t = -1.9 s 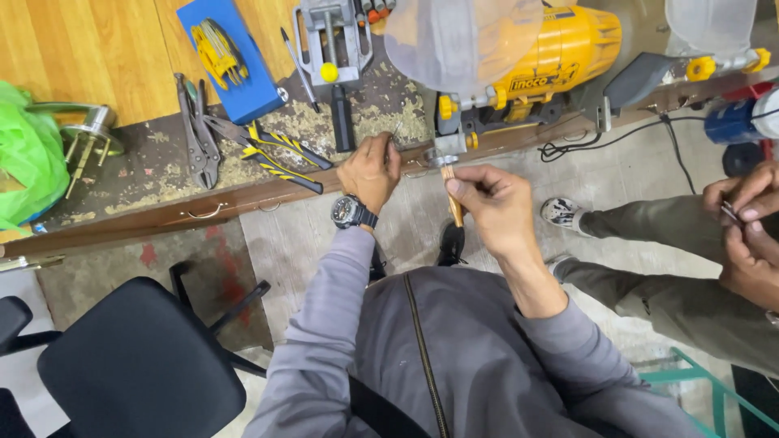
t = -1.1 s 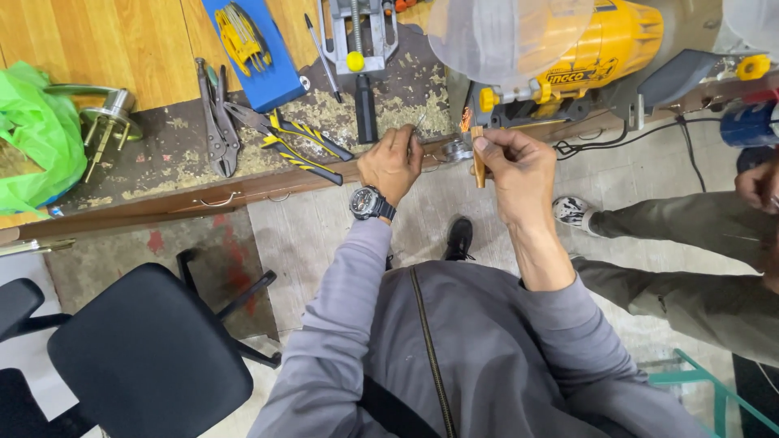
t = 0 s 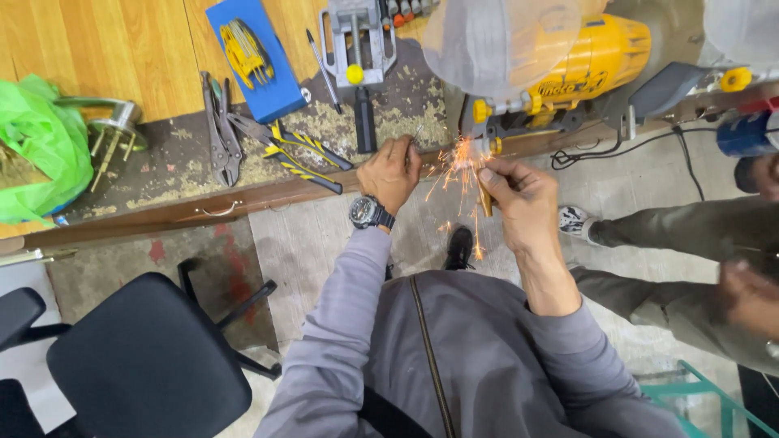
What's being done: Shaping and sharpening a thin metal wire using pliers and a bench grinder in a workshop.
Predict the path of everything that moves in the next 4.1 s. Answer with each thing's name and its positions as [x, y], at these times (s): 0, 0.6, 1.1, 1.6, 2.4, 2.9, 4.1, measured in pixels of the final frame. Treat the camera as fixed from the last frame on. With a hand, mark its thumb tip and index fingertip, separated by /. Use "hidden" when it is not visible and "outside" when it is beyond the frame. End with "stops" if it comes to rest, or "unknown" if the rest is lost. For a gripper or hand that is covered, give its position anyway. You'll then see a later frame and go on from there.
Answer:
wire pick with tan wooden handle: [483, 187] [492, 168] [489, 179] [492, 194] [480, 178] [492, 199] [487, 184]
right hand: [481, 170]/[482, 164] [493, 160]/[494, 151] [491, 168]/[492, 160] [487, 183]/[488, 174] [481, 168]/[481, 163] [490, 186]/[491, 178] [488, 177]/[489, 170]

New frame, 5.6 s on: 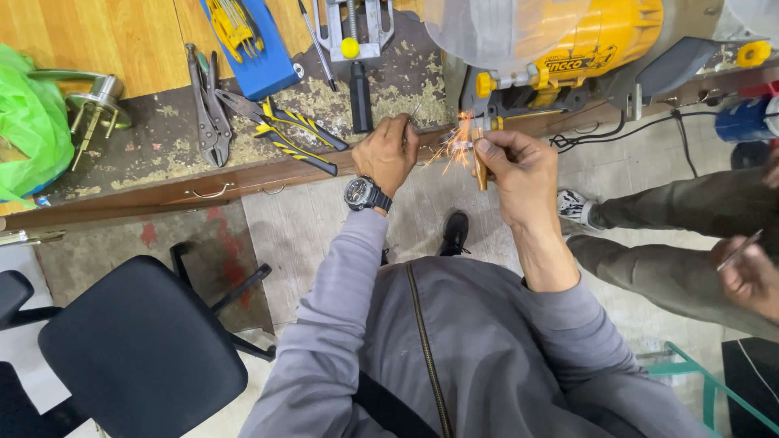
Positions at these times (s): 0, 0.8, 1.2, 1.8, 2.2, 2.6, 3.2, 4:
wire pick with tan wooden handle: [478, 156] [491, 191] [466, 227] [409, 238] [379, 244] [359, 236] [353, 211] [371, 172]
wire pick with pinkish handle: hidden hidden [420, 200] [370, 233] [334, 246] [316, 239] [279, 210] [190, 214]
left hand: [410, 127]/[408, 120] [409, 128]/[408, 121] [423, 204]/[436, 193] [376, 238]/[390, 220] [342, 255]/[357, 238] [317, 252]/[327, 239] [291, 206]/[294, 196] [222, 210]/[223, 211]
right hand: [479, 141]/[482, 135] [486, 184]/[486, 172] [465, 223]/[470, 208] [410, 242]/[399, 237] [381, 250]/[367, 246] [360, 244]/[362, 236] [356, 206]/[356, 201] [356, 173]/[368, 181]

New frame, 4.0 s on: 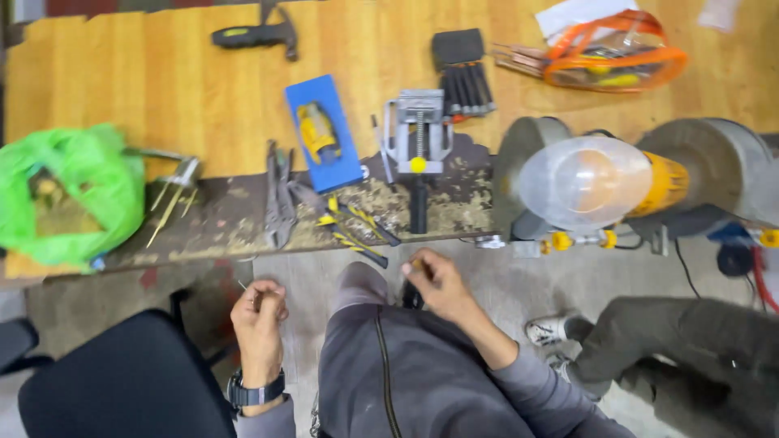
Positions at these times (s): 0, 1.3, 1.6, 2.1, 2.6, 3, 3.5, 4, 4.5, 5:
wire pick with tan wooden handle: [420, 266] hidden [517, 300] [547, 264] [542, 255] [541, 264] [538, 304] [529, 257] [531, 260] [532, 270]
left hand: [280, 291]/[281, 292] [365, 186]/[383, 174] [299, 202]/[304, 191] [297, 204]/[296, 197] [303, 209]/[303, 202] stops
right hand: [406, 265]/[416, 274] [436, 318]/[429, 308] [516, 295]/[520, 287] [547, 260]/[549, 248] [542, 248]/[544, 240] [542, 257]/[543, 249] [541, 292]/[539, 284] [531, 250]/[531, 245] [532, 250]/[532, 245] [533, 260]/[534, 254]

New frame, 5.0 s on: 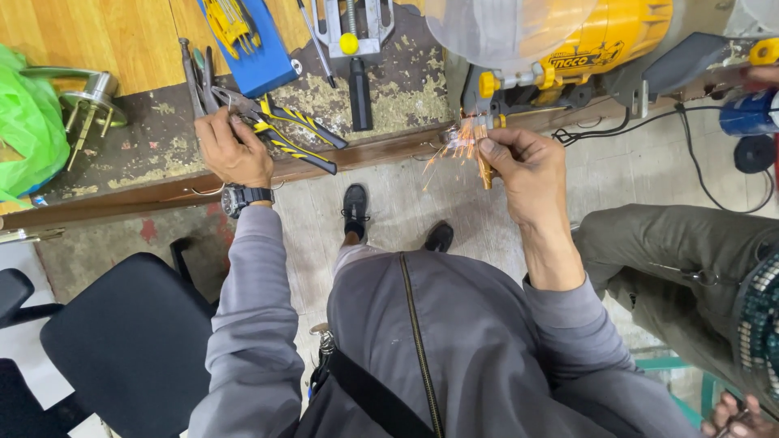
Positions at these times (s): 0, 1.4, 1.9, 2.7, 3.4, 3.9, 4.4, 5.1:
wire pick with tan wooden handle: [482, 153] [495, 139] [488, 138] [490, 178] [480, 145] [484, 162] [501, 170] [495, 140]
right hand: [482, 140]/[485, 135] [495, 131]/[497, 124] [490, 128]/[490, 122] [488, 170]/[486, 161] [481, 138]/[484, 131] [483, 150]/[485, 143] [504, 165]/[498, 155] [498, 147]/[487, 136]

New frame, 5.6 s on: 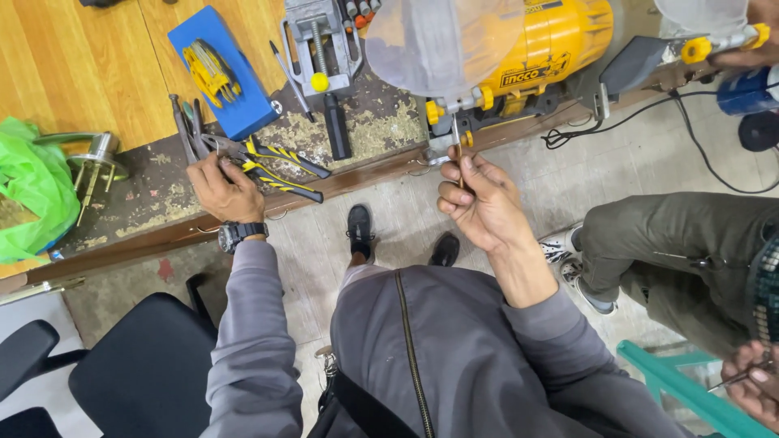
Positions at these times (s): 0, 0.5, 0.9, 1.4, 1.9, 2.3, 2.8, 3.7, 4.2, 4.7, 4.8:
wire pick with tan wooden handle: [459, 153] [456, 153] [453, 157] [451, 156] [463, 174] [467, 201] [433, 214] [473, 145] [473, 146] [474, 152] [470, 154]
wire pick with pinkish handle: hidden hidden hidden hidden hidden hidden [387, 218] [373, 251] [369, 248] stops
left hand: [219, 160]/[218, 154] [219, 160]/[218, 155] [219, 161]/[220, 155] [219, 162]/[220, 155] [217, 160]/[217, 154] [264, 168]/[266, 153] [402, 213]/[410, 189] [378, 251]/[387, 240] [376, 244]/[384, 232] [379, 233]/[389, 223] [379, 234]/[388, 222]
right hand: [464, 159]/[450, 151] [463, 157]/[446, 151] [457, 162]/[441, 155] [456, 162]/[440, 155] [468, 179]/[450, 171] [477, 201]/[452, 196] [442, 220]/[421, 223] [482, 156]/[473, 138] [478, 156]/[470, 139] [473, 158]/[469, 146] [469, 158]/[465, 148]

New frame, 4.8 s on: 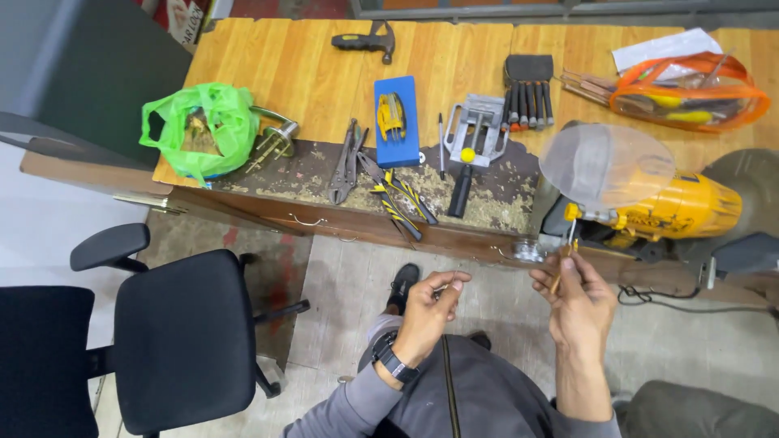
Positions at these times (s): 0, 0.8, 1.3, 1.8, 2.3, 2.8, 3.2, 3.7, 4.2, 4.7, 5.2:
wire pick with tan wooden handle: [566, 258] [552, 261] [550, 262] [572, 288] [592, 314] [554, 307] [501, 308] [408, 273] [409, 259] [381, 202] [322, 161]
wire pick with pinkish handle: [442, 288] [450, 282] [448, 284] [452, 288] [498, 312] [466, 321] [339, 243] [317, 202] [299, 167] stops
metal lever door handle with lock: [278, 135] [278, 135] [278, 135] [278, 135] [278, 135] [278, 135] [278, 135] [278, 135] [294, 126] [214, 150] [258, 211]
left hand: [460, 284]/[471, 279] [458, 286]/[468, 279] [457, 286]/[466, 280] [463, 288]/[474, 282] [499, 297]/[514, 289] [466, 306]/[471, 290] [344, 227]/[339, 217] [315, 150]/[315, 143] [300, 138]/[298, 117] [217, 158]/[194, 117] [271, 219]/[250, 191]
right hand: [565, 260]/[563, 252] [554, 263]/[552, 253] [554, 263]/[551, 253] [573, 291]/[573, 277] [581, 313]/[592, 308] [544, 313]/[554, 311] [495, 312]/[494, 306] [401, 275]/[409, 263] [405, 259]/[408, 244] [375, 197]/[367, 186] [312, 166]/[301, 165]

